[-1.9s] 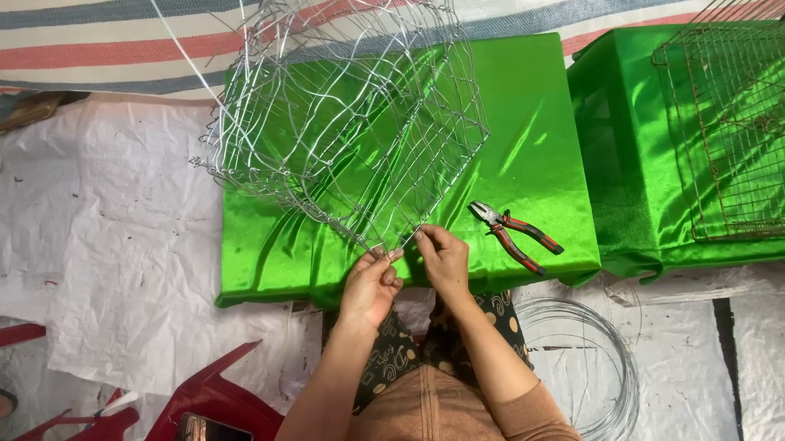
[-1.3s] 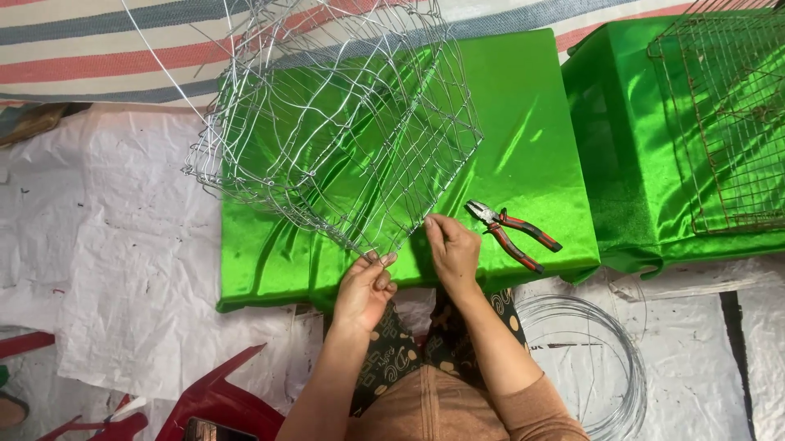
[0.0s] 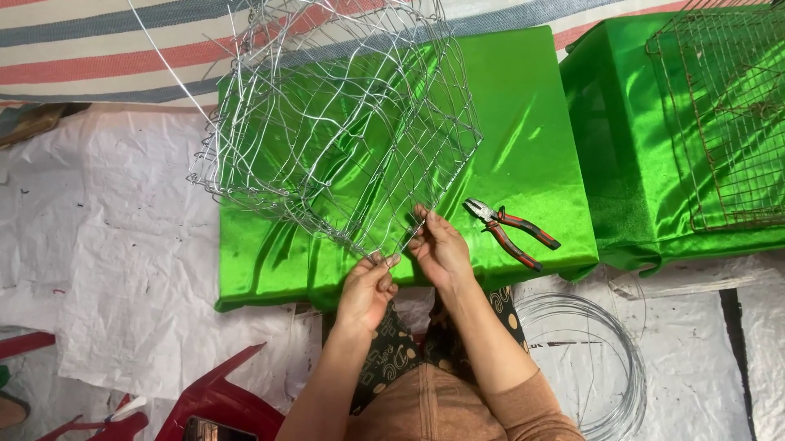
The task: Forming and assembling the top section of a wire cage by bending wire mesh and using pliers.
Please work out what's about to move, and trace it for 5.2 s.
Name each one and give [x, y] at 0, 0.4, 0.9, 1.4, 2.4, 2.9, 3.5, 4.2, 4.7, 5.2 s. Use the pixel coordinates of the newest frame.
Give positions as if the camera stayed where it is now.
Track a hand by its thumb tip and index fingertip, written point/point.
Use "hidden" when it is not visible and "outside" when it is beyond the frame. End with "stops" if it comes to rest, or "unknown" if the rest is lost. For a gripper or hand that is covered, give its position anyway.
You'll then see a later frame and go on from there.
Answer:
silver wire mesh cage: [341, 120] [341, 120] [340, 119] [341, 118] [353, 117] [361, 122] [369, 128] [364, 126] [360, 128] [355, 123]
left hand: [387, 260]/[378, 259] [386, 260]/[377, 259] [383, 262]/[373, 260] [383, 261]/[374, 260] [388, 262]/[380, 261] [385, 263]/[374, 261] [388, 285]/[366, 262] [398, 258]/[357, 246] [403, 253]/[375, 246] [403, 249]/[374, 245]
right hand: [432, 211]/[428, 211] [428, 221]/[425, 226] [416, 229]/[415, 231] [419, 230]/[416, 231] [413, 237]/[426, 211] [418, 218]/[425, 209] [418, 225]/[426, 214] [403, 229]/[406, 257] [404, 239]/[399, 249] [401, 232]/[393, 228]

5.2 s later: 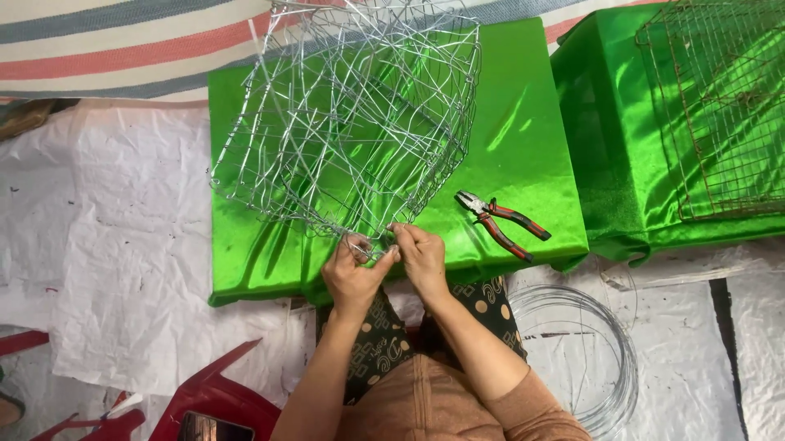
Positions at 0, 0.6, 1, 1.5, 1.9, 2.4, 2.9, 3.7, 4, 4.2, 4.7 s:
silver wire mesh cage: [350, 120] [354, 118] [353, 123] [365, 120] [375, 117] [362, 128] [371, 119] stops
left hand: [398, 246]/[370, 243] [392, 248]/[361, 234] [390, 251]/[367, 243] [381, 259]/[367, 240] [370, 255]/[337, 240] [372, 243]/[333, 231] [380, 244]/[343, 243] [355, 235]/[345, 238] [356, 236]/[349, 237] [359, 235]/[351, 235] [365, 237]/[370, 231]
right hand: [397, 230]/[388, 225] [400, 241]/[395, 217] [399, 247]/[404, 234] [404, 254]/[411, 231] [425, 252]/[420, 231] [419, 241]/[410, 235] [394, 257]/[393, 252] [397, 249]/[404, 262] [394, 250]/[398, 261] [398, 251]/[398, 258] [400, 250]/[393, 252]

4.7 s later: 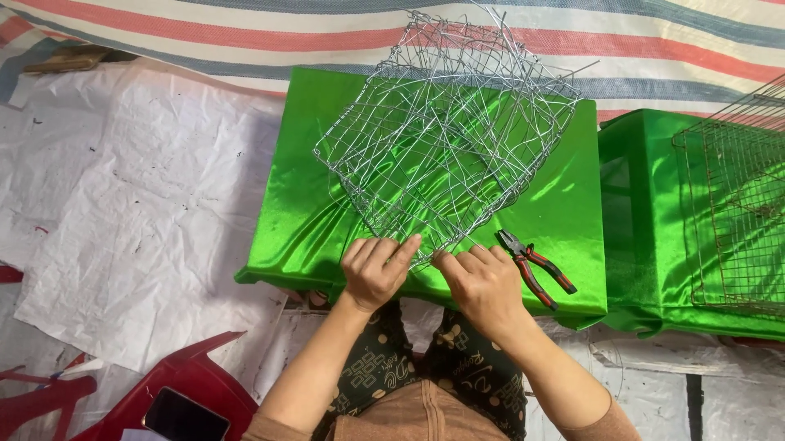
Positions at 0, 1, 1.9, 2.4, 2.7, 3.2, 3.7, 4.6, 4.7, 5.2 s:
silver wire mesh cage: [448, 140] [451, 141] [475, 129] [470, 129] [473, 126] [482, 124] [484, 129] [479, 138] stops
left hand: [409, 241]/[418, 236] [390, 241]/[379, 230] [418, 189]/[420, 171] [333, 216]/[316, 194] [336, 218]/[317, 193] [287, 220]/[269, 198] [416, 243]/[409, 214] [430, 234]/[429, 216] [433, 229]/[429, 214] [437, 212]/[430, 208]
right hand: [451, 257]/[440, 258] [456, 253]/[448, 257] [519, 218]/[518, 226] [488, 264]/[487, 255] [429, 252]/[453, 212] [482, 211]/[484, 180] [487, 209]/[485, 176] [439, 247]/[435, 248] [436, 244]/[435, 246] [429, 241]/[429, 239]

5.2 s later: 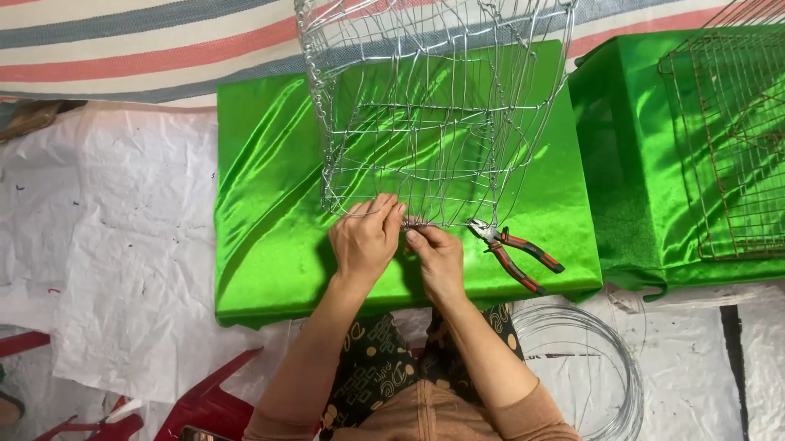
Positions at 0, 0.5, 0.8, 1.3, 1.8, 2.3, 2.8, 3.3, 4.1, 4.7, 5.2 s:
silver wire mesh cage: [429, 108] [427, 115] [430, 110] [435, 102] [434, 101] [434, 100] [440, 115] [413, 133] [405, 141] [399, 137] [396, 135]
left hand: [402, 205]/[396, 200] [404, 207]/[397, 205] [408, 204]/[400, 202] [413, 207]/[406, 204] [412, 209]/[408, 207] [417, 212]/[410, 213] [415, 231]/[407, 230] [387, 251]/[384, 246] [374, 293]/[364, 282] [447, 248]/[430, 237] [435, 238]/[434, 226]
right hand: [406, 232]/[407, 229] [403, 228]/[404, 230] [424, 242]/[436, 236] [427, 210]/[433, 225] [417, 222]/[436, 224] [430, 218]/[435, 233] [422, 246]/[420, 245] [410, 305]/[402, 275] [452, 279]/[463, 266] [437, 255]/[448, 236] [446, 251]/[450, 232]

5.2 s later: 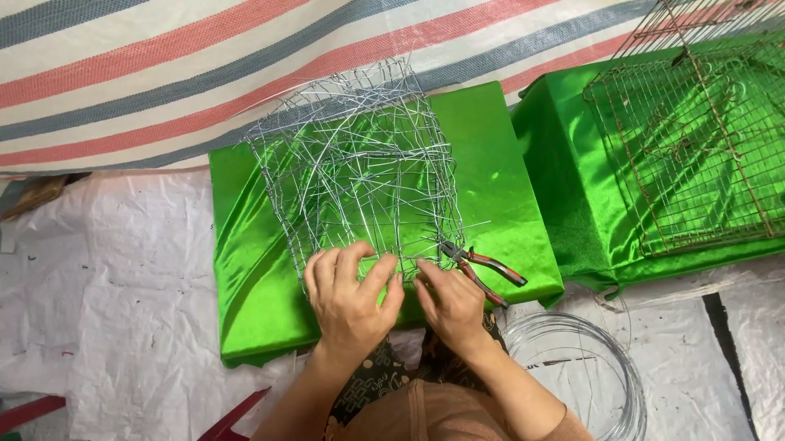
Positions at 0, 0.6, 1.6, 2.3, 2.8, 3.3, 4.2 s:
silver wire mesh cage: [358, 178] [355, 174] [356, 188] [361, 178] [365, 175] [369, 174] [376, 176]
left hand: [397, 270]/[394, 259] [406, 272]/[395, 250] [414, 334]/[414, 321] [392, 291]/[403, 280] [391, 294]/[401, 287] [402, 290]/[398, 278] [399, 282]/[402, 275]
right hand: [416, 277]/[416, 260] [409, 275]/[412, 264] [446, 291]/[450, 282] [451, 268]/[446, 268] [443, 284]/[439, 272] [444, 284]/[441, 272] [492, 284]/[502, 279]

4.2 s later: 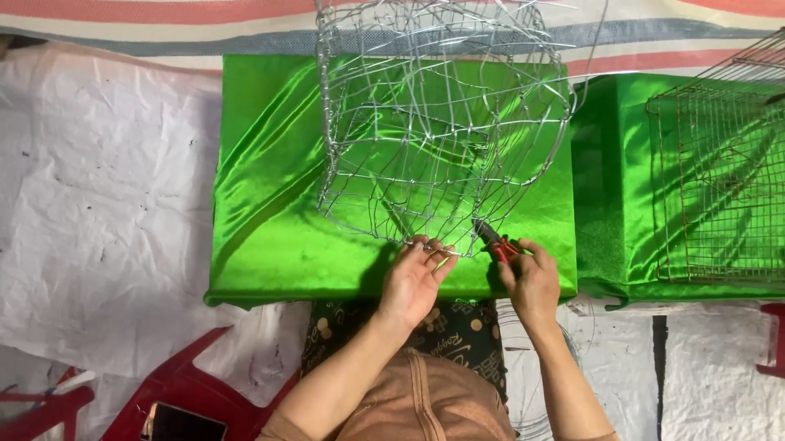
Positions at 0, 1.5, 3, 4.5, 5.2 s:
silver wire mesh cage: [435, 125] [439, 141] [444, 124] [441, 124] [447, 122]
red and black pliers: [500, 247] [450, 307] [527, 254] [540, 258] [540, 258]
left hand: [417, 245]/[421, 238] [435, 259]/[441, 256] [431, 244]/[435, 242] [420, 242]/[428, 237] [419, 239]/[428, 231]
right hand: [500, 266]/[511, 263] [453, 334]/[449, 323] [512, 272]/[531, 270] [497, 237]/[504, 230] [474, 253]/[494, 235]

